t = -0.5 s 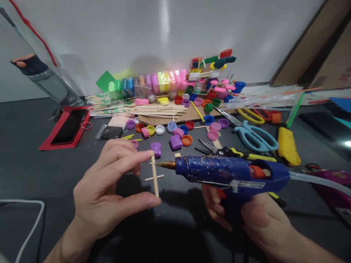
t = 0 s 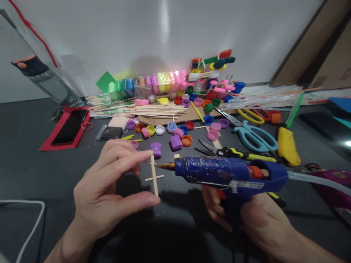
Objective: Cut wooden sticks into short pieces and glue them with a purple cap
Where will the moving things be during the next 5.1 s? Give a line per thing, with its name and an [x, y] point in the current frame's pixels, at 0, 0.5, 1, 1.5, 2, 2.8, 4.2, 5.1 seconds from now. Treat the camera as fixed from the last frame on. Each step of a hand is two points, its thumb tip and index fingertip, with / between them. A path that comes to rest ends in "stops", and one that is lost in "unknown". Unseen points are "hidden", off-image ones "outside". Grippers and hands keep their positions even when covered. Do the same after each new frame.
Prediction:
short wooden stick: [154, 176] [154, 176] [153, 174] [152, 174] [152, 174] [152, 174] [149, 171] [148, 170]
left hand: [160, 194]/[156, 150] [159, 194]/[154, 149] [155, 189]/[153, 150] [156, 193]/[151, 150] [156, 190]/[151, 149] [157, 189]/[151, 148] [157, 190]/[148, 146] [156, 188]/[146, 144]
right hand: [254, 212]/[215, 209] [252, 211]/[217, 209] [254, 212]/[216, 212] [251, 213]/[218, 214] [251, 214]/[220, 218] [247, 210]/[215, 212] [245, 208]/[218, 216] [246, 210]/[217, 216]

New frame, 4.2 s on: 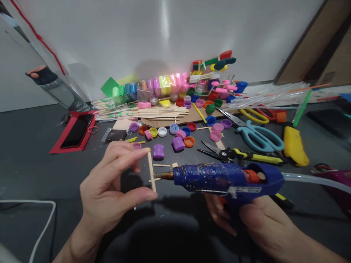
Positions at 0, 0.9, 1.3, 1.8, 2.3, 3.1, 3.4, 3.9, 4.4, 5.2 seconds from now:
blue hot glue gun: [230, 183] [230, 184] [229, 185] [229, 186] [230, 186] [230, 187] [229, 187] [228, 187] [228, 187] [191, 167]
short wooden stick: [151, 172] [150, 171] [150, 170] [149, 171] [149, 171] [148, 169] [147, 169] [146, 169] [145, 169] [69, 161]
left hand: [159, 190]/[150, 149] [159, 188]/[148, 146] [157, 190]/[146, 148] [157, 190]/[144, 148] [157, 187]/[143, 147] [156, 184]/[143, 146] [156, 185]/[142, 147] [155, 187]/[141, 146] [155, 185]/[140, 145] [89, 179]/[46, 137]
right hand: [245, 208]/[221, 217] [247, 209]/[220, 217] [246, 212]/[221, 221] [240, 215]/[223, 221] [243, 212]/[223, 222] [242, 215]/[224, 223] [234, 215]/[224, 223] [239, 214]/[222, 223] [240, 216]/[224, 224] [197, 170]/[179, 190]

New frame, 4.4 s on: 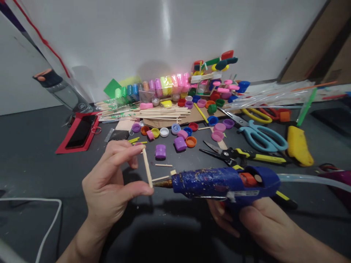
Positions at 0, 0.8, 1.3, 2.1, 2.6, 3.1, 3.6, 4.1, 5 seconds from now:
blue hot glue gun: [229, 187] [192, 167] [145, 169] [98, 172] stops
short wooden stick: [148, 169] [77, 162] hidden [135, 211] [154, 182] [154, 177] [164, 179] [170, 183] [171, 183]
short wooden stick: [164, 165] [164, 165] [164, 165] [164, 165] [171, 164] [175, 175] [181, 181] [176, 183] [175, 182]
left hand: [157, 184]/[142, 145] [95, 178]/[56, 139] unknown
right hand: [239, 215]/[225, 223] [198, 170]/[181, 189] unknown

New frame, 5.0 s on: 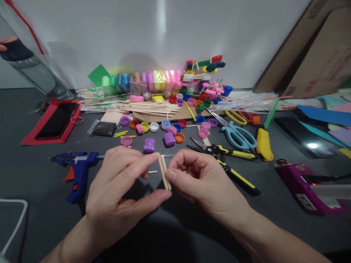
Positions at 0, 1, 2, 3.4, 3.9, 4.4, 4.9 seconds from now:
short wooden stick: [163, 173] [163, 176] [161, 176] [165, 180] [165, 169] [166, 172] [167, 174]
left hand: [164, 184]/[162, 155] [168, 189]/[164, 154] [165, 182]/[165, 157] [167, 186]/[171, 158] [165, 176]/[161, 179] [169, 182]/[164, 188] [168, 185]/[158, 198]
right hand: [161, 174]/[171, 177] [162, 176]/[171, 180] [167, 166]/[172, 176] [161, 164]/[162, 171] [168, 153]/[165, 158] [169, 153]/[168, 159] [171, 156]/[173, 163]

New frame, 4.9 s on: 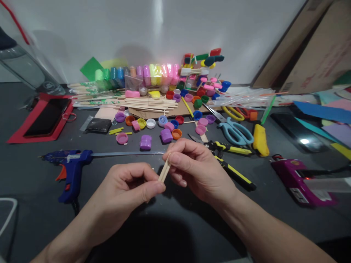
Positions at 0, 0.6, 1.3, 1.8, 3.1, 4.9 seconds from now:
blue hot glue gun: [73, 164] [73, 164] [73, 164] [73, 164] [73, 164] [39, 173]
short wooden stick: [163, 171] [163, 165] [161, 165] [162, 171] [156, 173] hidden
left hand: [165, 182]/[155, 196] [164, 179]/[151, 192] [165, 177]/[158, 191] [164, 179]/[154, 201] [164, 185]/[158, 153] unknown
right hand: [167, 153]/[170, 160] [178, 140]/[168, 153] [170, 148]/[173, 159] [165, 153]/[176, 163] [157, 182]/[162, 187] [29, 174]/[42, 162]

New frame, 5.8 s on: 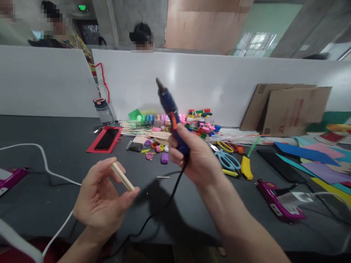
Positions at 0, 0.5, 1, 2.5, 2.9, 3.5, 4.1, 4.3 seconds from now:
blue hot glue gun: [173, 118] [205, 134] [184, 147] [183, 156] stops
short wooden stick: [122, 178] [148, 155] [152, 160] [155, 163] stops
short wooden stick: [124, 176] [150, 154] [153, 159] [157, 163] stops
left hand: [139, 180]/[116, 158] [154, 160]/[145, 143] [155, 165]/[152, 149] [159, 170]/[157, 153] stops
right hand: [176, 122]/[175, 133] [196, 141]/[201, 141] [186, 154]/[186, 161] [180, 170]/[182, 176] [179, 168]/[184, 178] stops

